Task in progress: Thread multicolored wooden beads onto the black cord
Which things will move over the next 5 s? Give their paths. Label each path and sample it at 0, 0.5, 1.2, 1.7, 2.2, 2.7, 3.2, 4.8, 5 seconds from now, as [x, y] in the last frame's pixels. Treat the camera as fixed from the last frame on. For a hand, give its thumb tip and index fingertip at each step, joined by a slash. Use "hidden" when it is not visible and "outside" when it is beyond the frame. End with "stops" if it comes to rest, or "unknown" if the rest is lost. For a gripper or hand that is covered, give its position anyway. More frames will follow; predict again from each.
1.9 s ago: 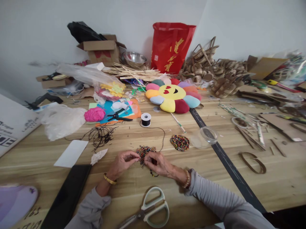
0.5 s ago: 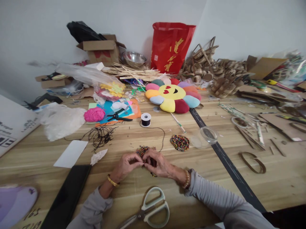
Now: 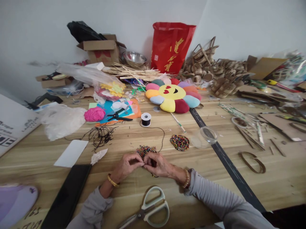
black cord strung with wooden beads: [154, 174] [154, 174] [154, 174] [154, 173] [154, 173] [154, 173] [154, 174] [150, 169] [154, 165]
left hand: [145, 163]/[142, 165] [143, 164]/[141, 166] [142, 166]/[143, 169] [141, 162]/[143, 163] [140, 161]/[140, 159] [141, 161]/[140, 160] [142, 162]/[142, 161] [125, 170]/[122, 171] [124, 171]/[122, 172]
right hand: [145, 167]/[146, 166] [147, 159]/[147, 160] [147, 157]/[147, 158] [145, 158]/[145, 161] [145, 160]/[146, 162] stops

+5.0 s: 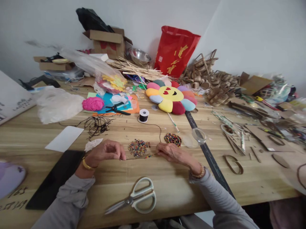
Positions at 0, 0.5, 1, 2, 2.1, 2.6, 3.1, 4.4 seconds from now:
black cord strung with wooden beads: [147, 156] [153, 160] [144, 164] [143, 163] [143, 163] [143, 161] [143, 161] [146, 162]
left hand: [119, 157]/[117, 158] [133, 162]/[130, 163] [140, 156]/[139, 159] [142, 153]/[141, 155] [141, 153]/[140, 155] [142, 153]/[142, 155] [142, 154]/[143, 155] [134, 153]/[135, 156]
right hand: [158, 153]/[159, 155] [164, 155]/[164, 156] [140, 161]/[140, 155] [139, 157]/[141, 156] [140, 158]/[141, 154] [141, 155]/[141, 154] [141, 156]/[141, 154] [141, 152]/[142, 155]

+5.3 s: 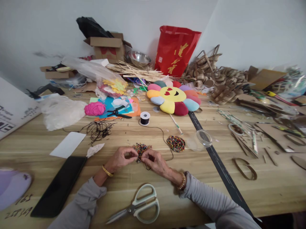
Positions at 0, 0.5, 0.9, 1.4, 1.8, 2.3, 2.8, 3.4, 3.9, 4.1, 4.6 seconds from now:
left hand: [137, 157]/[137, 158] [137, 159]/[137, 158] [138, 159]/[137, 158] [138, 159]/[138, 159] [139, 160]/[139, 159] [141, 162]/[139, 162] [141, 161]/[139, 163] [137, 161]/[136, 163] stops

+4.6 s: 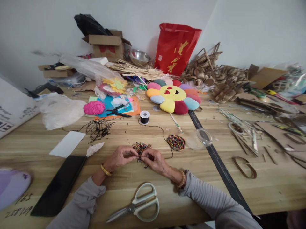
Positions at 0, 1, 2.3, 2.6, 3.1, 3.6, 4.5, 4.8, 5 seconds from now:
right hand: [142, 158]/[142, 160] [142, 159]/[142, 161] [140, 168]/[143, 165] [140, 163]/[141, 163] [141, 158]/[142, 157] stops

